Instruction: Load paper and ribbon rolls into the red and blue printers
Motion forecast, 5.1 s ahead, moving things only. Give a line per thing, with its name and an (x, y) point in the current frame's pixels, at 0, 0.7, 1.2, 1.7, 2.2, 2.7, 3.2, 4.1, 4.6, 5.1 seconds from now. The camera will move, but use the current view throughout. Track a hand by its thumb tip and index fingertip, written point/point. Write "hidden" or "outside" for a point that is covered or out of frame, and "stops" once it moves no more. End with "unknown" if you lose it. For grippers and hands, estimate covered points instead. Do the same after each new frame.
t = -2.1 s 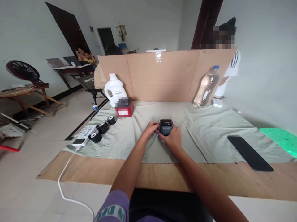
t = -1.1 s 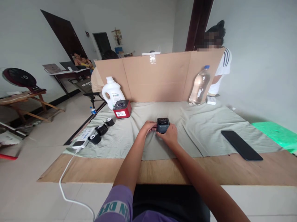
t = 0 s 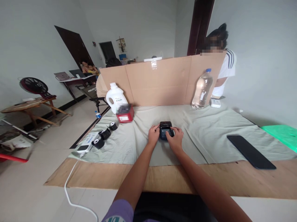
blue portable printer: (166, 130) (166, 130) (166, 129) (166, 127) (167, 128) (169, 126) (165, 126) (162, 125) stops
black ribbon roll with white core: hidden hidden hidden (165, 126) (165, 126) (167, 124) (147, 124) (141, 125) stops
left hand: (158, 129)/(160, 124) (158, 129)/(161, 125) (158, 127)/(162, 124) (159, 120)/(162, 120) (165, 124)/(167, 123) (165, 126)/(166, 123) (148, 128)/(145, 125) (143, 130)/(142, 122) (143, 130)/(144, 122) (144, 130)/(136, 118)
right hand: (167, 132)/(170, 128) (166, 133)/(169, 129) (165, 133)/(166, 131) (166, 131)/(168, 135) (171, 130)/(171, 136) (174, 129)/(171, 135) (168, 130)/(167, 132) (143, 128)/(142, 126) (142, 129)/(143, 128) (145, 128)/(143, 123)

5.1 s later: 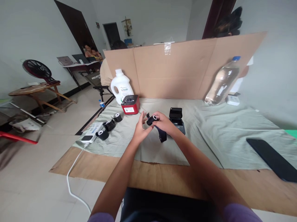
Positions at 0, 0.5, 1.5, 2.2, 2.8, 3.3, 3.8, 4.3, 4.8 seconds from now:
left hand: (153, 125)/(145, 111) (148, 119)/(145, 114) (153, 127)/(148, 114) (142, 118)/(139, 113) (148, 124)/(149, 120) (149, 122)/(147, 116) (149, 122)/(146, 119) (150, 123)/(147, 120) (150, 123)/(149, 117)

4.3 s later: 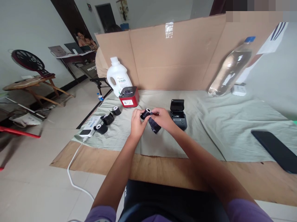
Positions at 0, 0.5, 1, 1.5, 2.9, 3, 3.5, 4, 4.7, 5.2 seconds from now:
black ribbon roll with white core: (146, 113) (150, 113) (151, 114) (152, 115) (116, 118) stops
black ribbon roll with white label: (116, 111) (116, 111) (116, 111) (116, 111) (115, 108) (117, 104) (151, 114) (160, 119) stops
right hand: (152, 116)/(150, 116) (151, 115)/(149, 112) (152, 117)/(148, 114) (151, 116)/(150, 111) (118, 109)/(114, 108) (119, 106)/(114, 105) (155, 116)/(152, 112) (163, 120)/(158, 116) (159, 115)/(163, 121) (162, 112)/(165, 120)

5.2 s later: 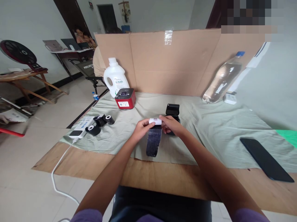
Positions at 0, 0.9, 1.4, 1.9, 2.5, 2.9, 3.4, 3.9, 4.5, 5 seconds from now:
black ribbon roll with white label: (155, 121) (155, 121) (157, 121) (157, 121) (158, 120) (172, 116) (175, 115) (175, 115) (175, 118) (174, 116)
left hand: (156, 123)/(155, 124) (155, 123)/(155, 119) (155, 123)/(154, 119) (156, 124)/(155, 119) (157, 124)/(154, 116) (169, 135)/(166, 121) (169, 128)/(173, 128) (172, 112)/(175, 112) (168, 104)/(167, 102) (178, 113)/(175, 112)
right hand: (157, 116)/(160, 124) (156, 122)/(155, 119) (157, 121)/(157, 119) (159, 121)/(157, 119) (160, 122)/(159, 118) (173, 116)/(173, 112) (176, 115)/(176, 113) (175, 113)/(177, 117) (178, 114)/(186, 118) (178, 112)/(179, 115)

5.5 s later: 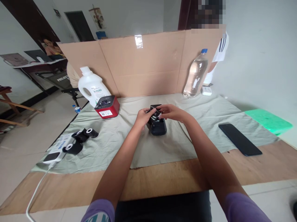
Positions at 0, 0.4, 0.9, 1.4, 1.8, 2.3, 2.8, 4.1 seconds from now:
left hand: (158, 109)/(155, 111) (158, 109)/(158, 111) (160, 125)/(153, 117) (162, 131)/(153, 121) (161, 133)/(160, 124) (160, 134)/(163, 129) (159, 132)/(162, 129) (153, 121)/(152, 114)
right hand: (159, 117)/(155, 110) (160, 117)/(154, 109) (162, 117)/(156, 114) (160, 118)/(157, 117) (161, 119)/(157, 117) (161, 112)/(159, 110) (160, 119)/(158, 115) (161, 119)/(162, 116)

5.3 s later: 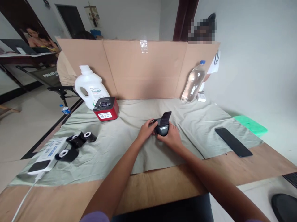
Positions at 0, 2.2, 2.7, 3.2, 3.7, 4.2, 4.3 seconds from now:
blue portable printer: (161, 126) (189, 108) stops
red printer with black top: (106, 109) (135, 107) (159, 120) (158, 125) stops
left hand: (157, 122)/(154, 119) (129, 106)/(129, 105) (151, 125)/(148, 118) (150, 131)/(147, 124) stops
right hand: (159, 134)/(167, 122) (140, 116)/(148, 101) (161, 131)/(168, 114) (160, 136)/(166, 120) (160, 136)/(166, 121) (161, 136)/(165, 123) (161, 136)/(165, 123)

